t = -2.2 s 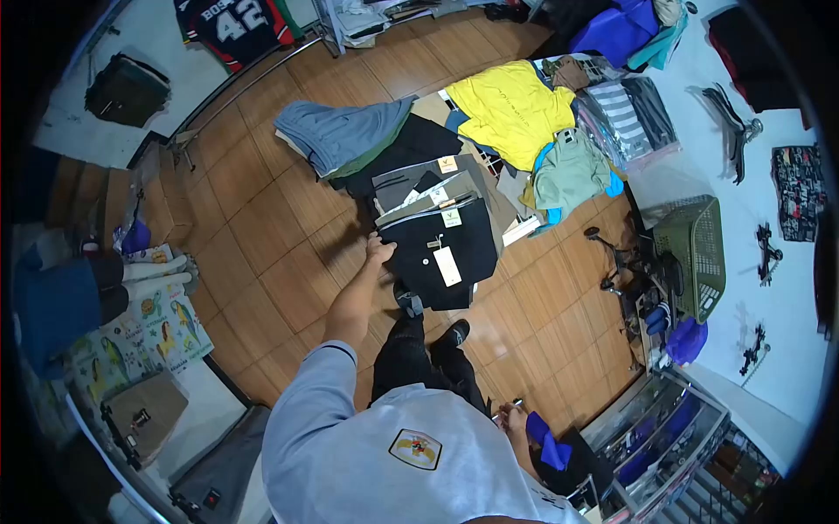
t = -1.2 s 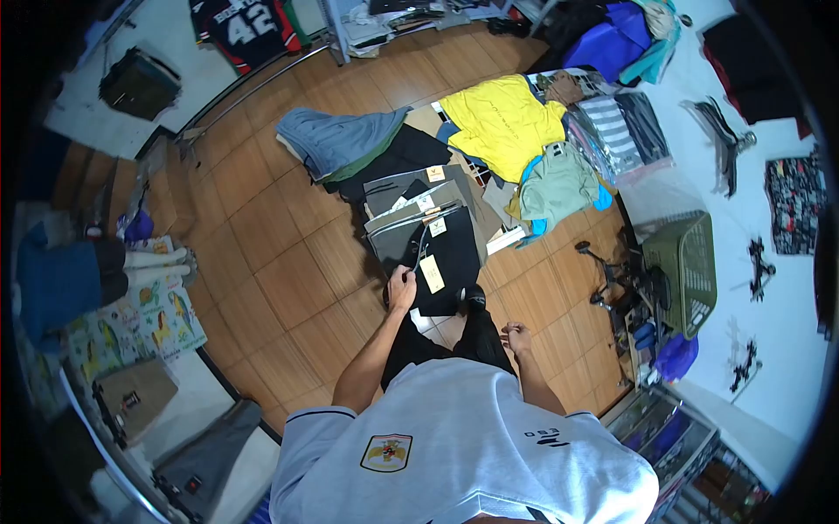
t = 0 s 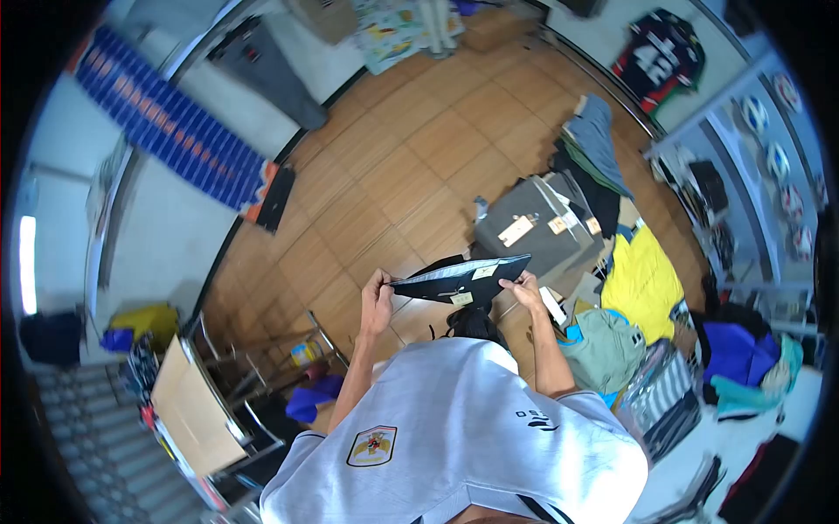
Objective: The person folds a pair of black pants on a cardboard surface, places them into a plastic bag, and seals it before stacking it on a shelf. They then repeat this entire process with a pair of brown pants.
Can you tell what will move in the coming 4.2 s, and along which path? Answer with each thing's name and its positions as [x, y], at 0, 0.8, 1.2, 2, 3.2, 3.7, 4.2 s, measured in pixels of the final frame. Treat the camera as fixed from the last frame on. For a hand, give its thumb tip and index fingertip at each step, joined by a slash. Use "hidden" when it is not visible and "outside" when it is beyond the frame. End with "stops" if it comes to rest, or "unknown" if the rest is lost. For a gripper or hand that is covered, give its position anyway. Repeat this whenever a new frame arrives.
black pants: [459, 284] [246, 434] [193, 463] [198, 445] [200, 425] [189, 431] [187, 434]
left hand: [388, 288]/[386, 289] [239, 486]/[238, 486] [206, 513]/[205, 514] [210, 473]/[213, 474] [200, 434]/[197, 432] [183, 439]/[183, 436] [176, 446]/[177, 448]
right hand: [500, 280]/[503, 274] [230, 342]/[229, 340] [148, 388]/[145, 386] [178, 424]/[170, 414] [212, 437]/[207, 427] [202, 436]/[197, 428] [198, 429]/[193, 418]

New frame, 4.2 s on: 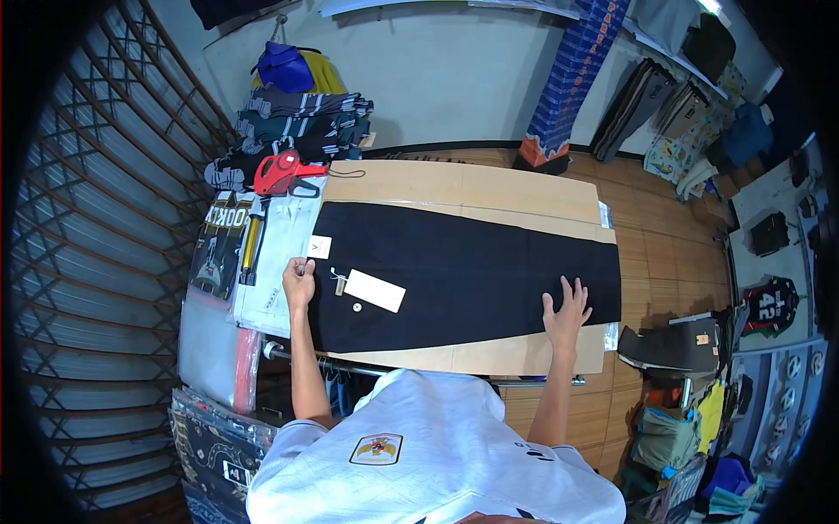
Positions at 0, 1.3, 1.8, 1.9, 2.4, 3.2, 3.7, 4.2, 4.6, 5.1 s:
black pants: [459, 278] [434, 276] [430, 275] [434, 276] [438, 273] [329, 316] [325, 281] [355, 271] [355, 272] [435, 279]
left hand: [310, 262]/[307, 266] [264, 259]/[258, 260] [298, 281]/[285, 273] [298, 281]/[285, 274] [297, 281]/[286, 274] [262, 307]/[258, 300] [278, 286]/[260, 278] [289, 283]/[272, 278] [287, 285]/[269, 279] [336, 272]/[321, 257]
right hand: [548, 297]/[564, 278] [502, 282]/[525, 262] [576, 301]/[604, 301] [590, 308]/[616, 313] [634, 315]/[627, 306] [395, 329]/[402, 298] [438, 307]/[458, 292] [465, 296]/[464, 301] [445, 266]/[452, 274] [534, 274]/[540, 284]

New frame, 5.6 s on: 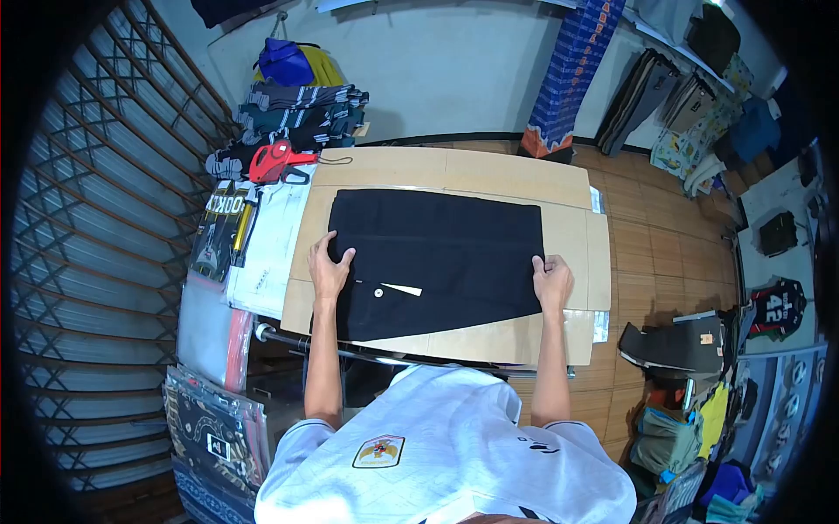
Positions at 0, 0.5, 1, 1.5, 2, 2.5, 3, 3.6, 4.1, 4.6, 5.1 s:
black pants: [437, 259] [442, 259] [442, 260] [439, 260] [444, 262] [376, 273] [368, 300] [385, 263] [380, 264] [373, 255] [386, 240]
left hand: [352, 252]/[333, 233] [357, 254]/[338, 235] [354, 254]/[329, 234] [335, 261]/[322, 249] [334, 261]/[325, 251] [319, 271]/[317, 266] [317, 266]/[314, 266] [326, 238]/[320, 249] [342, 246]/[322, 224] [373, 205]/[346, 196] [425, 205]/[412, 181]
right hand: [537, 259]/[545, 265] [543, 258]/[550, 263] [548, 257]/[555, 260] [594, 285]/[615, 291] [589, 296]/[571, 268] [439, 280]/[423, 259] [393, 284]/[405, 259] [480, 300]/[475, 322] [402, 249]/[406, 231] [392, 282]/[403, 259] [530, 292]/[546, 278]

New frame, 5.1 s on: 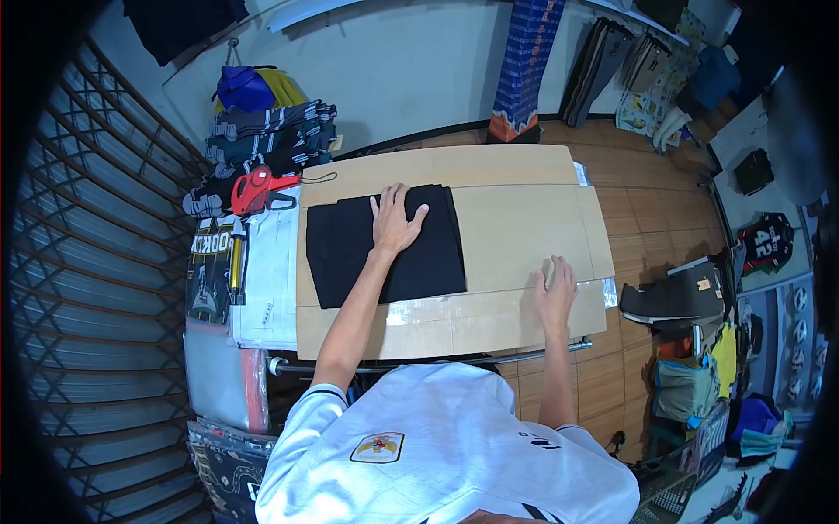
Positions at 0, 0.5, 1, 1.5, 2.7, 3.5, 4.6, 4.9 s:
clear plastic bag: hidden hidden hidden [218, 386] [214, 380] [351, 267] [585, 214] [625, 205]
left hand: [423, 208]/[405, 186] [427, 202]/[412, 184] [407, 211]/[388, 191] [260, 354]/[251, 352] [227, 388]/[225, 388] [375, 275]/[368, 270] [585, 286]/[591, 264] [585, 216]/[590, 204]
right hand: [540, 273]/[552, 257] [538, 270]/[553, 250] [525, 267]/[541, 246] [482, 243]/[497, 219] [481, 237]/[495, 218] [495, 244]/[506, 220] [640, 250]/[640, 251] [645, 263]/[645, 269]

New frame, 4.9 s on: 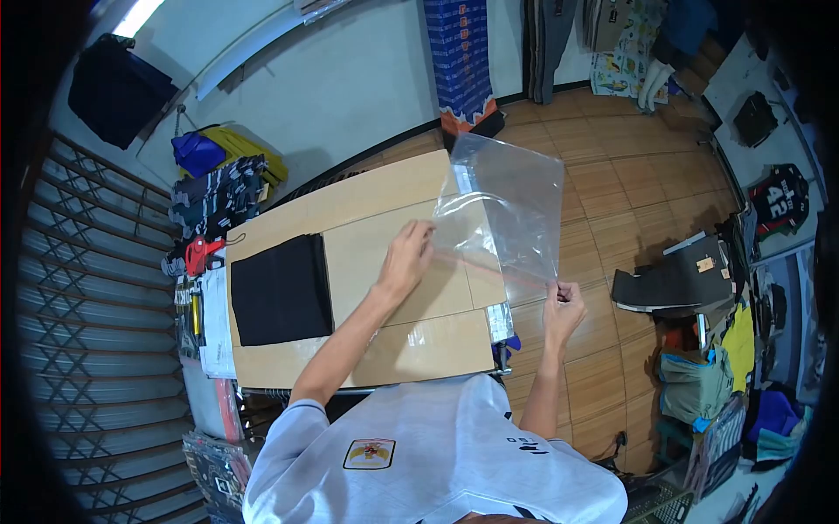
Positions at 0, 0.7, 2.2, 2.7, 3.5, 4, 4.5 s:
black pants: [281, 291] [281, 291] [281, 291] [281, 291] [287, 292] [303, 286] [305, 286]
clear plastic bag: [501, 214] [522, 242] [430, 268] [395, 279] [390, 278] [380, 281] [392, 281]
left hand: [429, 244]/[432, 229] [485, 187]/[473, 182] [347, 226]/[346, 222] [299, 246]/[304, 230] [308, 267]/[309, 245] [335, 263]/[339, 246] [329, 277]/[324, 260]
right hand: [553, 280]/[556, 287] [525, 290]/[536, 289] [368, 336]/[376, 340] [354, 328]/[361, 323] [349, 291]/[357, 294] [341, 290]/[349, 296] [360, 328]/[362, 319]

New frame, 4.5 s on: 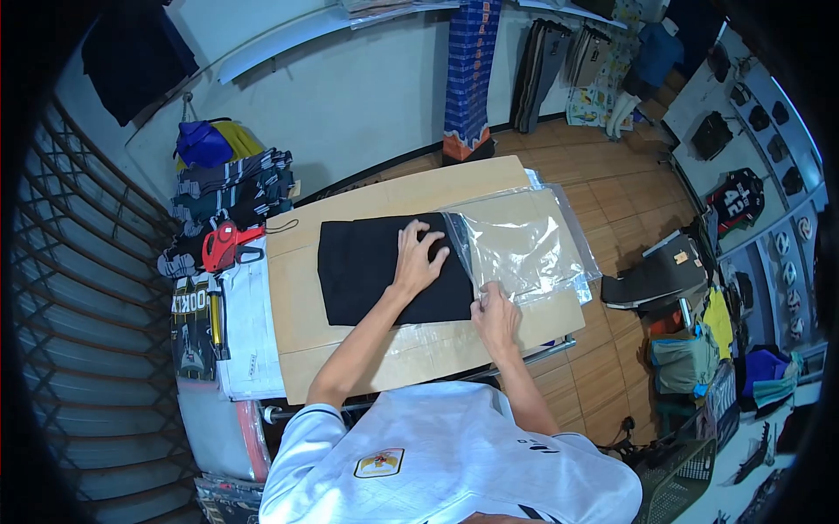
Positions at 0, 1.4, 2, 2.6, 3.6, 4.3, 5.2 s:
black pants: [396, 270] [422, 267] [435, 264] [478, 252] [533, 237] [528, 241] [661, 192]
clear plastic bag: [520, 249] [519, 244] [517, 244] [517, 246] [535, 238] [522, 242] [651, 194]
left hand: [444, 252]/[440, 235] [450, 292]/[447, 267] [432, 304]/[412, 268] [446, 304]/[442, 264] [500, 293]/[499, 246] [470, 285]/[460, 274] [476, 279]/[468, 268]
right hand: [481, 301]/[486, 290] [471, 302]/[476, 304] [468, 301]/[472, 304] [485, 303]/[489, 305] [582, 290]/[581, 291] [570, 226]/[569, 226] [683, 184]/[684, 180]

